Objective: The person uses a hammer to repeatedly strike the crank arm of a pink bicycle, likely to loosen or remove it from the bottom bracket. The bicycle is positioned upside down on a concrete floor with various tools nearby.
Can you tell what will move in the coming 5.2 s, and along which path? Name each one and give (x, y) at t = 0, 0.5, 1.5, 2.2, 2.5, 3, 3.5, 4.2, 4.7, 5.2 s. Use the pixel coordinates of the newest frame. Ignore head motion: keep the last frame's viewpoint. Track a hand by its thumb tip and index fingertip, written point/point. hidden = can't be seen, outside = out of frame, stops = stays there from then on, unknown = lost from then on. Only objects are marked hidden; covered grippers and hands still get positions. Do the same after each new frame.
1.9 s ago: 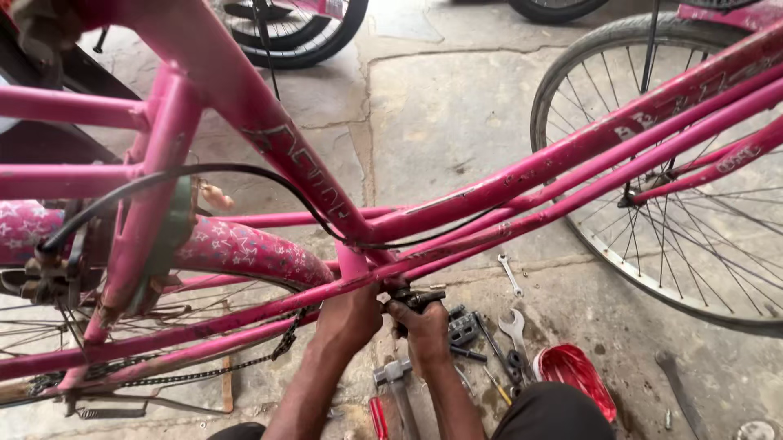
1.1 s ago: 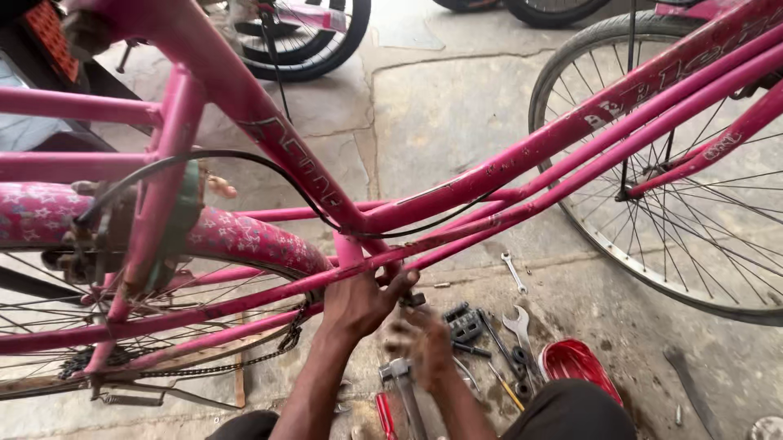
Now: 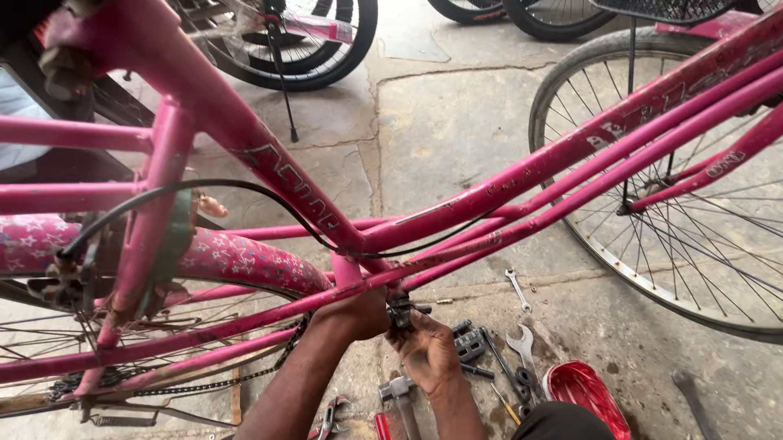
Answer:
hammer with wooden handle: (403, 405) (403, 405) (445, 381) (484, 342) (480, 353) (478, 329) (479, 363) (468, 360) (462, 342) (469, 369)
dark metal crank arm: (400, 313) (406, 311) (395, 332) (407, 321) (408, 321) (410, 324) (412, 327) (414, 321) stops
left hand: (378, 310)/(391, 297) (377, 311)/(389, 294) (371, 345)/(359, 337) (389, 330)/(373, 309) (391, 330)/(374, 308) (381, 330)/(377, 319) (393, 337)/(376, 312) (395, 335)/(379, 313) (396, 335)/(382, 312) (392, 330)/(380, 312)
right hand: (415, 309)/(403, 307) (403, 317)/(409, 309) (430, 403)/(432, 381) (492, 332)/(490, 327) (481, 343)/(482, 339) (488, 371)/(505, 363) (482, 365)/(487, 359) (466, 370)/(474, 366) (473, 360)/(472, 350) (468, 358)/(473, 352)

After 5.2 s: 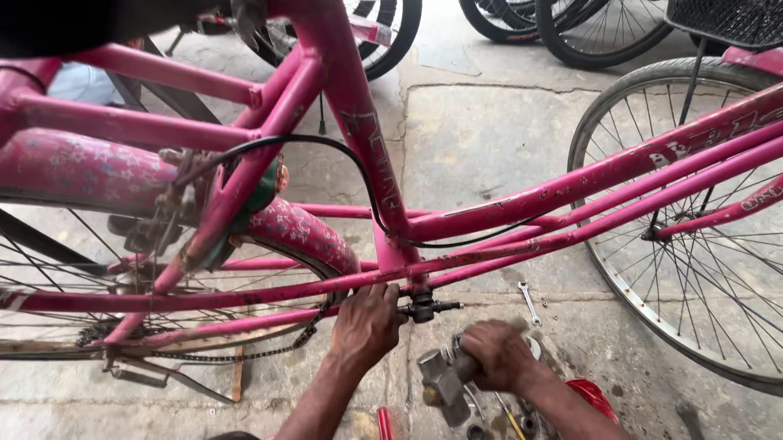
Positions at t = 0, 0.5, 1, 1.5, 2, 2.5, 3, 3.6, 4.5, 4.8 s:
hammer with wooden handle: (460, 372) (492, 356) (468, 353) (481, 348) (498, 346) (522, 350) (476, 343) (472, 337) (470, 334) (478, 359)
dark metal crank arm: (422, 309) (427, 309) (429, 308) (434, 307) (436, 309) (434, 311) (434, 314) (434, 320) (440, 319) (442, 312)
left hand: (399, 315)/(390, 298) (405, 317)/(394, 298) (409, 311)/(401, 294) (412, 310)/(408, 290) (434, 330)/(413, 287) (427, 335)/(406, 299) (423, 332)/(410, 298) (438, 324)/(410, 298) (438, 340)/(413, 290) (427, 304)/(411, 296)
right hand: (464, 352)/(469, 347) (468, 361)/(471, 371) (455, 368)/(459, 366) (473, 366)/(470, 360) (488, 361)/(482, 358) (498, 357)/(498, 349) (464, 376)/(479, 337) (459, 375)/(471, 334) (455, 378)/(471, 337) (468, 366)/(464, 372)

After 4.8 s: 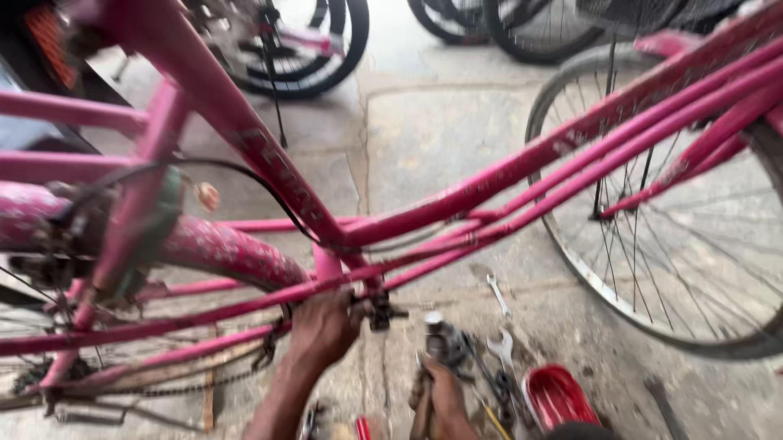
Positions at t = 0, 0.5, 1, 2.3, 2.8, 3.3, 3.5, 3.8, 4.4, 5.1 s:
hammer with wooden handle: (431, 354) (400, 357) (410, 366) (468, 335) (425, 330) (403, 342) (438, 331) (415, 331) (394, 333) (381, 380)
dark metal crank arm: (380, 313) (382, 307) (385, 309) (384, 312) (379, 319) (366, 319) (370, 314) (358, 313) (347, 324) (378, 314)
left hand: (364, 306)/(350, 300) (363, 306)/(352, 298) (360, 318)/(358, 293) (355, 298)/(351, 296) (361, 300)/(363, 287) (357, 300)/(362, 286) (351, 290)/(354, 276) (335, 294)/(351, 280) (316, 297)/(322, 246) (354, 315)/(349, 284)
right hand: (421, 363)/(418, 369) (396, 372)/(390, 365) (398, 370)/(402, 378) (442, 357)/(456, 323) (406, 375)/(418, 323) (401, 373)/(425, 315) (413, 380)/(433, 333) (398, 372)/(419, 318) (386, 379)/(400, 323) (379, 409)/(377, 372)

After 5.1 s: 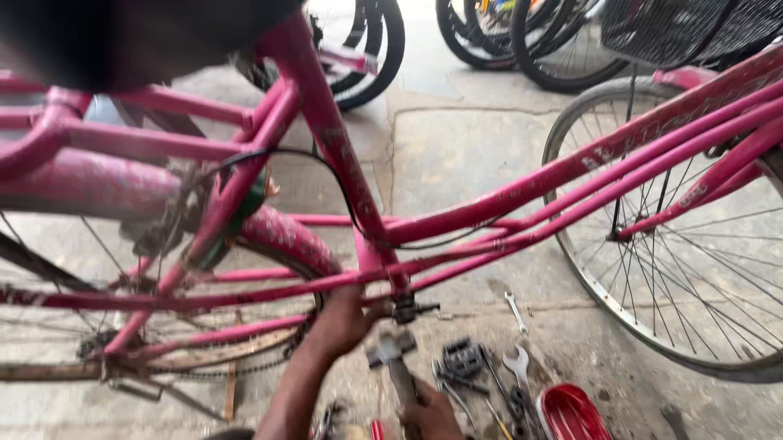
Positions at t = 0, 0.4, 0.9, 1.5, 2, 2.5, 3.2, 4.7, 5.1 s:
hammer with wooden handle: (401, 376) (449, 351) (444, 338) (453, 327) (462, 324) (488, 329) (432, 317) (418, 343) (445, 371)
left hand: (384, 309)/(380, 281) (381, 309)/(378, 291) (374, 302)/(378, 277) (377, 306)/(378, 283) (357, 306)/(376, 278) (384, 287)/(386, 277) (382, 283)/(380, 273) (372, 282)/(387, 283) (382, 310)/(390, 287)
right hand: (399, 402)/(397, 370) (439, 357)/(433, 355) (435, 349)/(432, 332) (447, 360)/(447, 323) (455, 363)/(458, 327) (467, 358)/(473, 337) (429, 366)/(451, 319) (432, 384)/(434, 338) (443, 384)/(440, 380)

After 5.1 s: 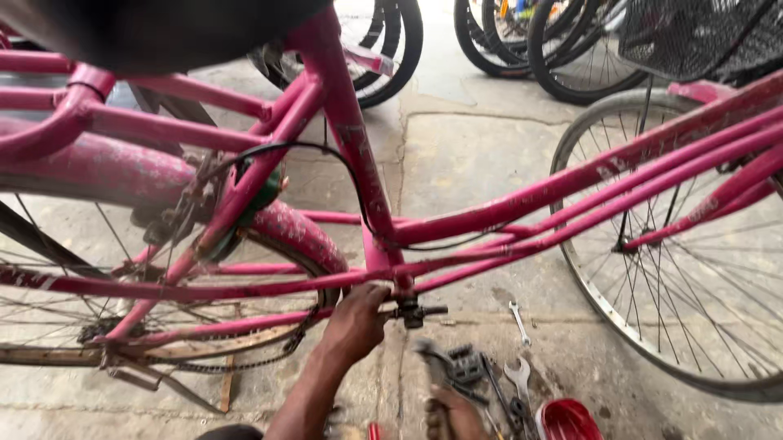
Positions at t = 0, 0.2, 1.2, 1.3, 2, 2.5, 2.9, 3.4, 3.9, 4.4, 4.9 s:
hammer with wooden handle: (438, 376) (460, 351) (457, 337) (467, 334) (441, 327) (468, 341) (454, 340) (416, 336) (422, 335) (412, 385) (459, 364)
left hand: (377, 311)/(386, 288) (372, 307)/(385, 291) (371, 300)/(389, 285) (377, 292)/(392, 271) (397, 290)/(392, 277) (388, 287)/(394, 284) (387, 285)/(392, 279) (379, 284)/(389, 284) (384, 292)/(391, 274) (381, 308)/(384, 279) (389, 290)/(391, 277)
right hand: (435, 389)/(433, 385) (458, 365)/(443, 349) (453, 371)/(463, 345) (453, 383)/(471, 338) (440, 380)/(463, 323) (447, 375)/(482, 332) (444, 372)/(465, 325) (431, 378)/(434, 330) (423, 376)/(434, 328) (415, 412)/(423, 383) (456, 379)/(454, 373)

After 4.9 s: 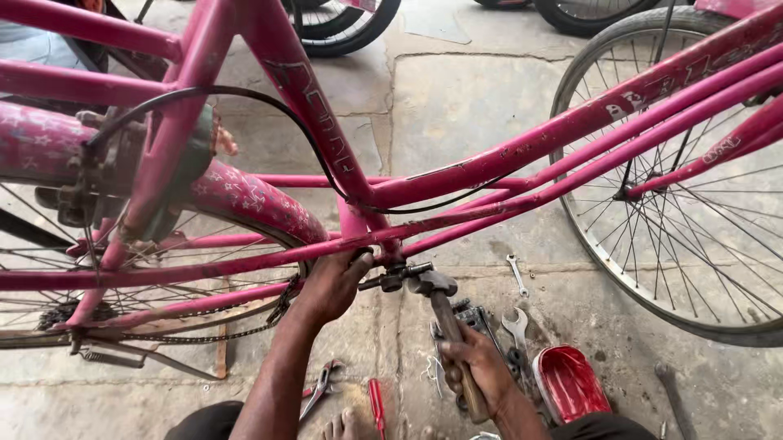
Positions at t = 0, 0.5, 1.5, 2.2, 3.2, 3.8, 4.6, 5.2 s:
hammer with wooden handle: (449, 326) (458, 318) (448, 310) (485, 315) (434, 303) (401, 323) (411, 324) (386, 357)
dark metal crank arm: (393, 277) (393, 278) (387, 281) (388, 284) (392, 284) (394, 284) (375, 288) (400, 284)
right hand: (446, 342)/(444, 336) (451, 344)/(448, 327) (439, 349)/(451, 313) (446, 335)/(480, 295) (432, 350)/(451, 299) (414, 358)/(424, 311) (420, 358)/(427, 318) (389, 359)/(392, 354)

